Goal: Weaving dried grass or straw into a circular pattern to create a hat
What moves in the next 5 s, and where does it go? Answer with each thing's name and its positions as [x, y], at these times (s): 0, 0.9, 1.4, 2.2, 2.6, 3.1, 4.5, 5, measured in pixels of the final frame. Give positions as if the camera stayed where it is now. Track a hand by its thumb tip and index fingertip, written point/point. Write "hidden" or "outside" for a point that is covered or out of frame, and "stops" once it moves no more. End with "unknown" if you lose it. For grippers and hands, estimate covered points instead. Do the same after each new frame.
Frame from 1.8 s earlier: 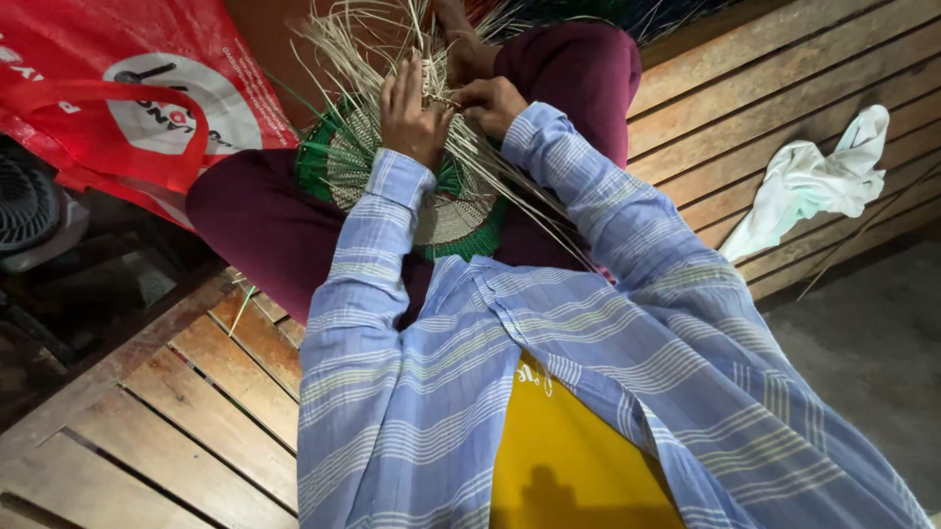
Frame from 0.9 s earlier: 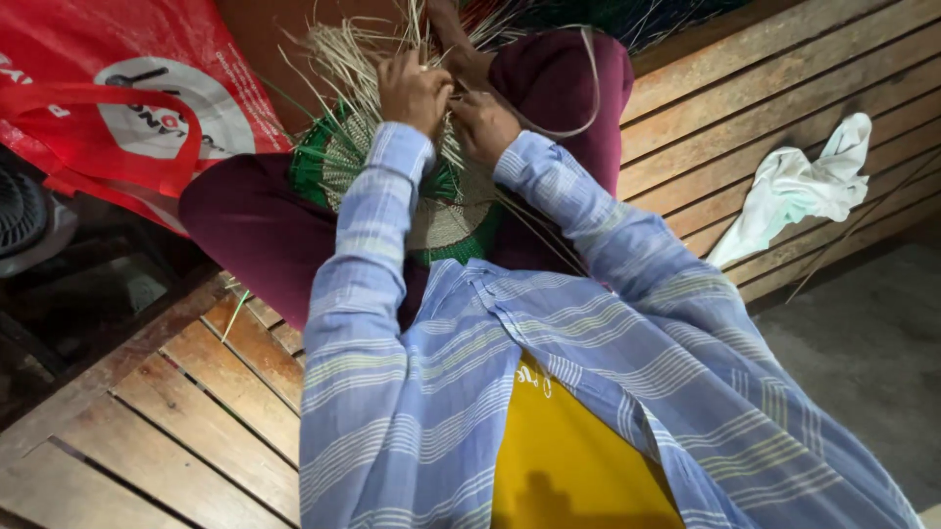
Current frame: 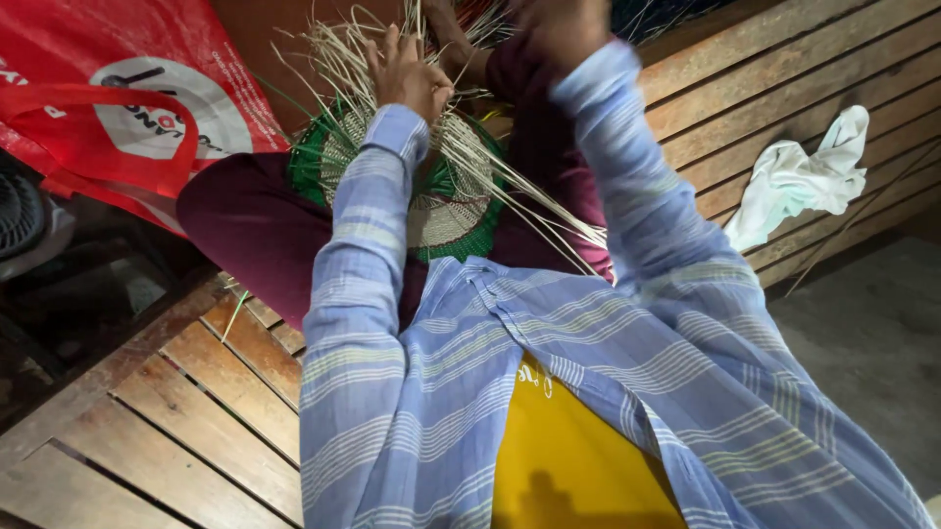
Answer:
dried straw strand: hidden hidden [372, 252] [324, 365] [324, 365] [324, 365] hidden hidden
left hand: [455, 92]/[450, 95] [447, 137]/[442, 121] [315, 348]/[312, 354] [431, 146]/[427, 154] [417, 160]/[413, 166] [414, 168]/[407, 169] [371, 271]/[360, 268] [242, 109]/[239, 122]
right hand: [510, 38]/[505, 51] [454, 116]/[445, 102] [470, 104]/[444, 68] [449, 99]/[455, 107] [441, 114]/[448, 114] [446, 103]/[437, 85] [442, 98]/[436, 107] [429, 132]/[432, 143]

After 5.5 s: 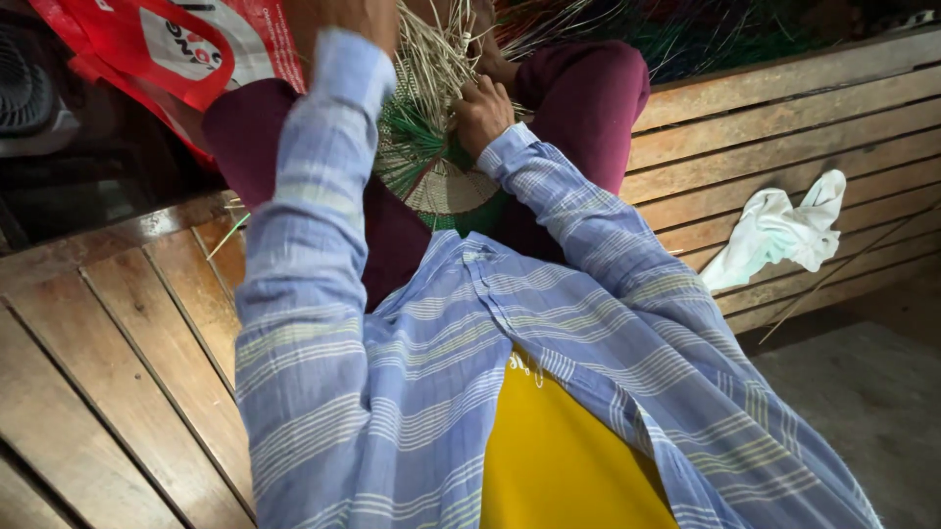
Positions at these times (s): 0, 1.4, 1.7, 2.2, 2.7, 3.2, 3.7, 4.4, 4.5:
green and cream woven straw hat: [423, 129] [425, 133] [420, 135] [418, 133] [422, 131] [413, 130] [500, 150] [652, 196] [644, 180]
left hand: [403, 4]/outside [457, 133]/[456, 124] [449, 130]/[443, 128] [441, 137]/[444, 143] [400, 198]/[398, 216] [305, 303]/[290, 289] [600, 197]/[615, 181] [704, 108]/[695, 120] [699, 95]/[702, 112]
right hand: [461, 113]/[462, 110] [525, 80]/[518, 73] [510, 88]/[501, 83] [499, 94]/[490, 90] [503, 90]/[494, 87] [489, 74]/[480, 69] [650, 122]/[618, 94] [793, 174]/[762, 144] [777, 155]/[755, 133]

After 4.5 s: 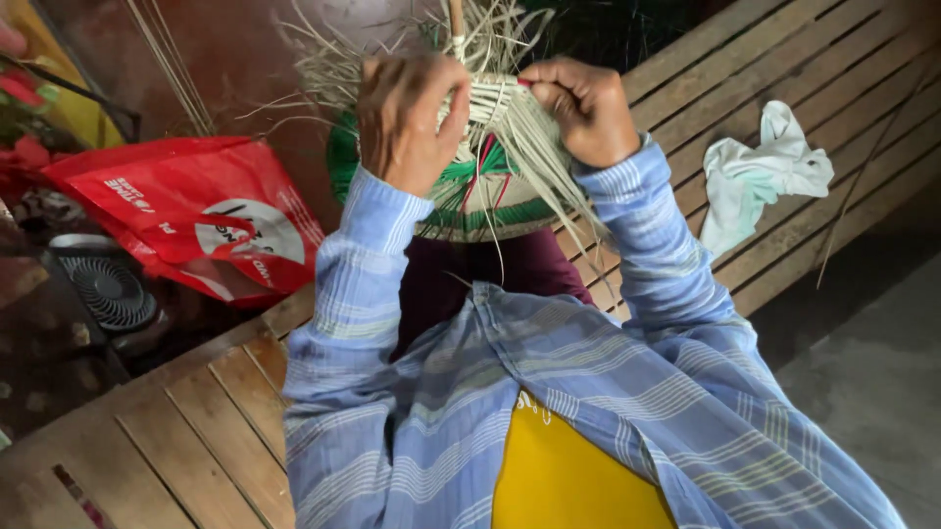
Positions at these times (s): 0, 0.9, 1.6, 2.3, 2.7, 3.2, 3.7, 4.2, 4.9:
green and cream woven straw hat: [462, 140] [431, 139] [439, 140] [440, 150] stops
left hand: [457, 74]/[450, 79] [435, 76]/[423, 82] [447, 90]/[436, 94] [445, 97]/[431, 109] [447, 92]/[431, 106] [452, 91]/[437, 101] [454, 90]/[437, 96] [450, 93]/[434, 104] [445, 97]/[442, 99]
right hand: [530, 83]/[519, 80] [452, 60]/[449, 60] [448, 57]/[452, 65] [466, 75]/[454, 72] [465, 93]/[453, 93] [470, 72]/[463, 82] [460, 60]/[467, 83] [461, 77]/[464, 72] [448, 76]/[467, 73]

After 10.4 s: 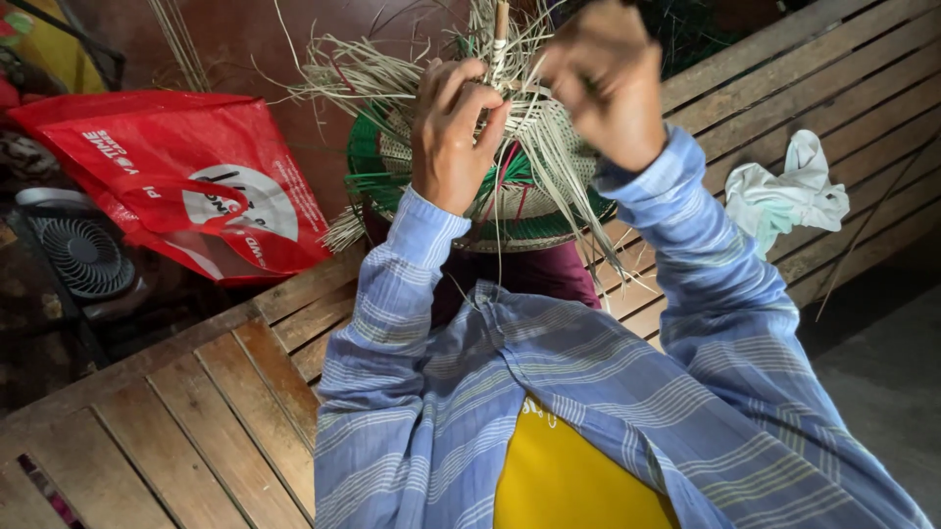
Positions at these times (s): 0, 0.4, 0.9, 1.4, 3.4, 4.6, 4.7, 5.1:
green and cream woven straw hat: [485, 156] [486, 157] [481, 159] [489, 159] [457, 126] [442, 150] [445, 151] [452, 152]
left hand: [507, 102]/[489, 111] [506, 102]/[490, 112] [507, 102]/[490, 111] [502, 102]/[484, 103] [450, 87]/[451, 82] [392, 90]/[384, 63] [407, 103]/[392, 89] [404, 96]/[404, 93]
right hand: [532, 63]/[534, 73] [562, 53]/[552, 73] [530, 82]/[539, 84] unknown

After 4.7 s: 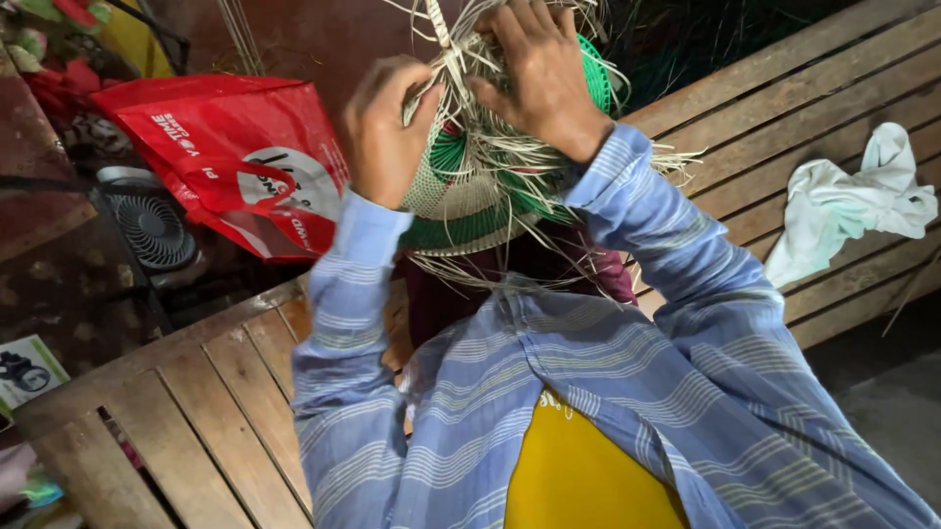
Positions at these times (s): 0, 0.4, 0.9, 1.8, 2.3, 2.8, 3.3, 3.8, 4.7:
green and cream woven straw hat: [482, 140] [490, 140] [493, 143] [490, 147] [487, 157] [514, 165] [510, 163] [504, 162] [497, 167]
left hand: [446, 90]/[431, 76] [443, 82]/[443, 80] [443, 96]/[447, 96] [451, 102]/[450, 103] [459, 100]/[439, 74] [497, 114]/[486, 101] [484, 115]/[481, 99] [464, 107]/[460, 99] [451, 95]/[444, 104]
right hand: [469, 83]/[488, 39] [469, 81]/[489, 35] [474, 89]/[487, 41] [482, 81]/[486, 76] [513, 107]/[492, 109] [522, 118]/[527, 117] [520, 110]/[521, 113] [512, 107]/[511, 115] [488, 90]/[487, 94]

